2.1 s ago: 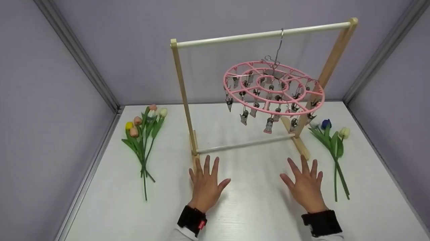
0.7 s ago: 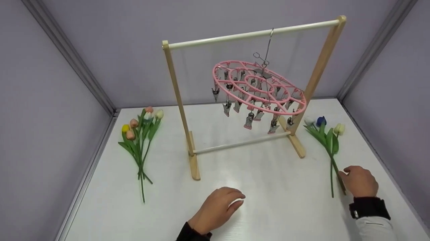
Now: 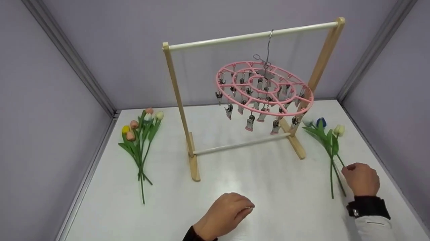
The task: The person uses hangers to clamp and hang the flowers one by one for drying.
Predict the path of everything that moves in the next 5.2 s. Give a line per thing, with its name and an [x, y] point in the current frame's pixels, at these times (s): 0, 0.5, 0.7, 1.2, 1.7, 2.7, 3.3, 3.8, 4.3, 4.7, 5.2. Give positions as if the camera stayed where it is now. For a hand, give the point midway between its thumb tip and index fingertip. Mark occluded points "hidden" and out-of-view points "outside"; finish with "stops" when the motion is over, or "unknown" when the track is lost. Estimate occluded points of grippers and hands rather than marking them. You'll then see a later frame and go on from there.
light blue tulip: [330, 145] [335, 127] [335, 119] [323, 144] [292, 160] [262, 166] [254, 170] [249, 167] [238, 146] [231, 139] [231, 137]
left hand: [253, 207] [255, 203] [257, 198] [268, 180] [272, 167] [262, 167] [257, 170] [252, 162] [241, 143] [234, 134] [234, 131]
right hand: [345, 167] [361, 133] [367, 128] [356, 136] [317, 148] [275, 150] [257, 156] [257, 143] [258, 128] [252, 124] [252, 122]

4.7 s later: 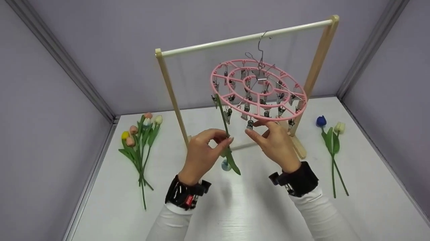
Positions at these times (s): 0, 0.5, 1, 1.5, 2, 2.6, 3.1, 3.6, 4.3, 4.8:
light blue tulip: [228, 142] [227, 141] [243, 142] [251, 140] [254, 139] [253, 142] [254, 142] [263, 143] [274, 140] [277, 138]
left hand: [231, 137] [231, 134] [242, 132] [249, 128] [254, 127] [255, 128] [256, 133] [265, 138] [271, 140] [270, 138]
right hand: [249, 126] [249, 124] [262, 127] [265, 127] [266, 127] [263, 127] [266, 128] [275, 130] [287, 129] [298, 132]

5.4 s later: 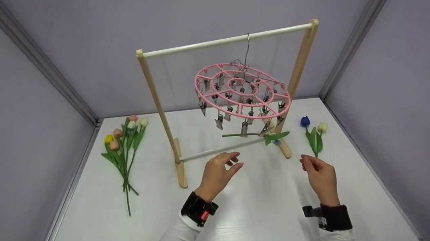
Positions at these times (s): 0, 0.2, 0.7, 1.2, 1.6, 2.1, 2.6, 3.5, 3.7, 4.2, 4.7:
cream white tulip: [317, 153] [317, 153] [317, 153] [315, 154] [317, 155] [325, 146] [337, 137] [282, 172] [270, 174] [256, 172] [244, 172]
left hand: [242, 158] [240, 170] [242, 189] [250, 204] [255, 210] [255, 209] [251, 202] [265, 186] [266, 175] [260, 171] [250, 169]
right hand: [302, 155] [307, 165] [324, 176] [317, 183] [322, 186] [342, 156] [355, 126] [309, 144] [293, 146] [265, 148] [262, 158]

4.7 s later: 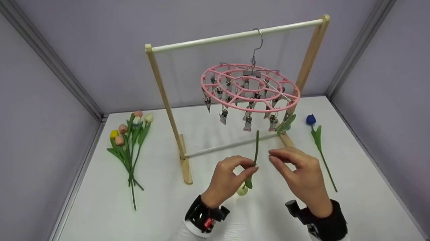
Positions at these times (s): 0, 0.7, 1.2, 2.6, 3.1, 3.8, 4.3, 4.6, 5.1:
cream white tulip: [254, 168] [239, 154] [239, 151] [257, 135] [256, 130] [261, 132] [264, 132] [267, 131] [270, 130]
left hand: [257, 166] [243, 155] [242, 152] [257, 131] [257, 126] [260, 125] [262, 128] [263, 129] [265, 130]
right hand: [270, 154] [258, 139] [280, 122] [270, 125] [269, 125] [269, 126] [270, 125] [269, 128] [273, 130]

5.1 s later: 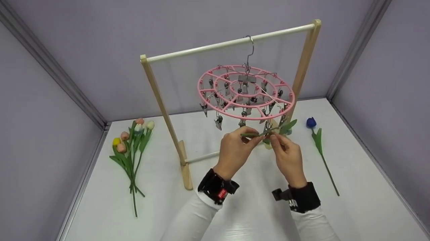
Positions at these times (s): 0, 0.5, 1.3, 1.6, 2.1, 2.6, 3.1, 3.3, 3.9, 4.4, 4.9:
dark blue tulip: [321, 154] [321, 154] [321, 154] [321, 154] [320, 156] [322, 157] [323, 152] [325, 148] [325, 160] [302, 166] [289, 160]
left hand: [261, 135] [260, 135] [245, 161] [243, 183] [243, 194] [246, 198] [247, 199] [248, 199] [251, 198] [273, 174] [294, 160]
right hand: [270, 134] [277, 136] [321, 160] [332, 178] [332, 186] [339, 190] [346, 177] [350, 165] [360, 148] [334, 147] [308, 143]

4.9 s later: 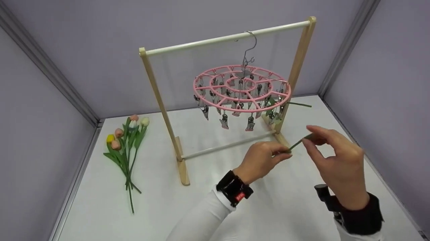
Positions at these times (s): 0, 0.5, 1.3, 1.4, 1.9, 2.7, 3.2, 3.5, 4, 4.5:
dark blue tulip: [289, 150] [264, 156] [252, 158] [252, 158] [251, 155] [248, 152] [249, 145] [253, 137] [254, 131] [259, 129]
left hand: [291, 153] [268, 155] [254, 153] [254, 154] [252, 152] [251, 149] [251, 142] [253, 131] [255, 124] [258, 122]
right hand: [306, 135] [269, 162] [250, 160] [252, 160] [282, 121] [276, 110] [268, 117] stops

